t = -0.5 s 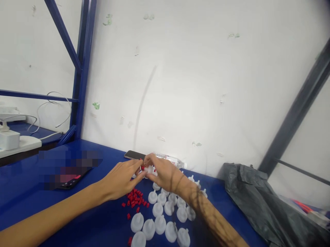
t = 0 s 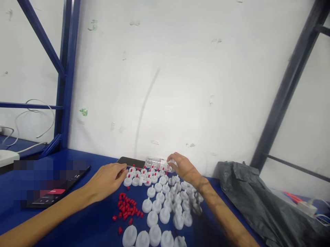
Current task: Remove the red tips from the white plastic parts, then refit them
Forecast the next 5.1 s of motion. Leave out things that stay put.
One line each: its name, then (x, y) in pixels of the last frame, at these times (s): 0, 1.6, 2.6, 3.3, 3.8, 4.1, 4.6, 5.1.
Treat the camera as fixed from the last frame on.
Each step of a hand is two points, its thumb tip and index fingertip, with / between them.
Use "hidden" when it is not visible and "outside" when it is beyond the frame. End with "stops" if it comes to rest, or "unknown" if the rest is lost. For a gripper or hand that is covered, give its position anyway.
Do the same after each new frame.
white plastic nozzle cap: hidden hidden (145, 177) (168, 175) hidden hidden hidden hidden
right hand: (169, 164)/(166, 163) (168, 175)/(167, 175) (147, 183)/(143, 170) (166, 174)/(166, 174) (152, 178)/(150, 175) (146, 187)/(144, 184) (146, 185)/(148, 184) (144, 191)/(142, 184)

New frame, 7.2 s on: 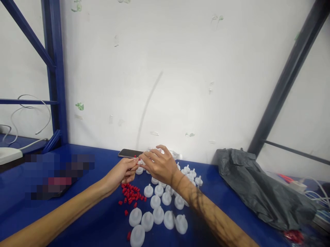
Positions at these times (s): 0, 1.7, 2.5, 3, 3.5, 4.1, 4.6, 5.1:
white plastic nozzle cap: (142, 163) (145, 180) (145, 180) (145, 180) (145, 180) (145, 180) (145, 180) hidden
white plastic nozzle cap: hidden hidden (144, 170) (164, 158) hidden hidden hidden hidden
left hand: (140, 159)/(131, 171) (125, 176)/(126, 179) (139, 172)/(140, 175) (128, 164)/(123, 172) (126, 177)/(122, 182) (131, 169)/(133, 170) (137, 168)/(138, 172) (138, 159)/(132, 171)
right hand: (143, 164)/(139, 159) (154, 166)/(154, 168) (140, 176)/(131, 156) (159, 157)/(158, 155) (158, 164)/(156, 166) (155, 162)/(154, 165) (138, 173)/(138, 166) (139, 170)/(137, 162)

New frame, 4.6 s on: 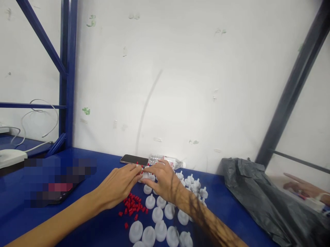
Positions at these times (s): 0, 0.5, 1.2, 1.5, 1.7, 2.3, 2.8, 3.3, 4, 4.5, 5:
white plastic nozzle cap: (146, 176) (144, 173) (144, 182) (140, 193) stops
white plastic nozzle cap: hidden hidden hidden hidden hidden (145, 175) (161, 165) hidden hidden hidden hidden
white plastic nozzle cap: hidden hidden hidden hidden hidden hidden hidden hidden (134, 174) (136, 171) (152, 162)
left hand: (140, 175)/(140, 179) (141, 165)/(134, 178) (125, 185)/(124, 186) (125, 187)/(125, 188) (130, 184)/(125, 188) (142, 174)/(137, 177) (132, 161)/(123, 173) (128, 185)/(126, 190) (132, 165)/(131, 173) (137, 163)/(128, 175) (131, 170)/(122, 176)
right hand: (141, 181)/(141, 173) (142, 177)/(140, 169) (139, 184)/(140, 182) (141, 181)/(141, 179) (150, 173)/(150, 174) (145, 180)/(141, 176) (158, 166)/(154, 163) (150, 175)/(147, 176) (134, 177)/(132, 171) (134, 175)/(132, 171) (151, 164)/(148, 162)

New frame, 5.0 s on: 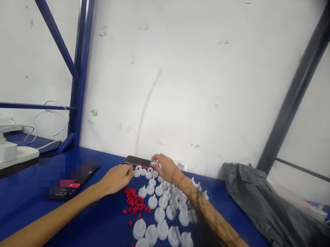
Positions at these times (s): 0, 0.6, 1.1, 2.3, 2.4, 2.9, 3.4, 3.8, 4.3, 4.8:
white plastic nozzle cap: hidden hidden hidden hidden hidden hidden hidden (166, 171) (152, 168) (146, 171)
left hand: (136, 170)/(127, 176) (135, 184)/(130, 188) (138, 174)/(133, 184) (142, 168)/(134, 179) (140, 172)/(134, 179) (133, 181)/(132, 184) (132, 182)/(132, 185) (135, 178)/(132, 185) (144, 173)/(141, 174) (142, 171)/(139, 177)
right hand: (154, 166)/(152, 164) (168, 164)/(170, 160) (168, 161)/(168, 159) (166, 160)/(167, 159) (170, 159)/(171, 158) (169, 166)/(170, 160) (166, 169)/(167, 166) (163, 170)/(164, 164) (150, 171)/(148, 167) (141, 177)/(140, 166)

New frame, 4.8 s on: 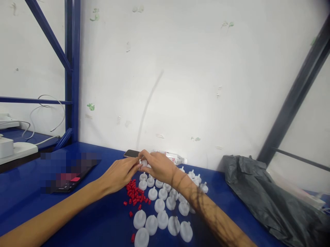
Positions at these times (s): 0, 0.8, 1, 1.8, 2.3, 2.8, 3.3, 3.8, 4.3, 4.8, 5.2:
white plastic nozzle cap: (144, 164) (163, 162) hidden hidden hidden hidden hidden hidden hidden hidden hidden
white plastic nozzle cap: hidden hidden hidden hidden (145, 163) (142, 162) (166, 156) hidden hidden hidden hidden
left hand: (141, 164)/(138, 169) (134, 170)/(132, 173) (133, 172)/(133, 175) (135, 169)/(133, 175) (142, 164)/(139, 164) (139, 159)/(134, 170) (134, 168)/(132, 172) (131, 173)/(132, 177) (132, 174)/(132, 178) (135, 169)/(134, 174) (137, 163)/(137, 167)
right hand: (140, 170)/(139, 159) (161, 158)/(163, 158) (162, 162)/(163, 158) (158, 164)/(157, 160) (147, 165)/(142, 158) (148, 162)/(143, 159) (162, 156)/(162, 155) (158, 160)/(157, 160) (159, 161)/(158, 160) (155, 163)/(157, 163) (157, 159)/(155, 158)

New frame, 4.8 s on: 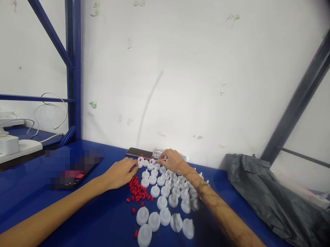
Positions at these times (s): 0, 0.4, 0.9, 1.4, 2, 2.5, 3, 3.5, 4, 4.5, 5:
white plastic nozzle cap: hidden (160, 159) (143, 164) (144, 160) (170, 151) hidden hidden hidden hidden hidden hidden
white plastic nozzle cap: hidden hidden hidden hidden hidden hidden hidden (143, 163) (156, 152) hidden hidden
left hand: (138, 167)/(136, 171) (139, 161)/(139, 165) (140, 161)/(139, 167) (145, 156)/(136, 165) (138, 166)/(134, 171) (135, 171)/(136, 173) (137, 165)/(137, 171) (143, 162)/(140, 164) unknown
right hand: (157, 161)/(159, 161) (159, 157)/(157, 156) (139, 170)/(139, 160) (141, 161)/(142, 156) (167, 146)/(169, 147) (156, 165)/(157, 164) unknown

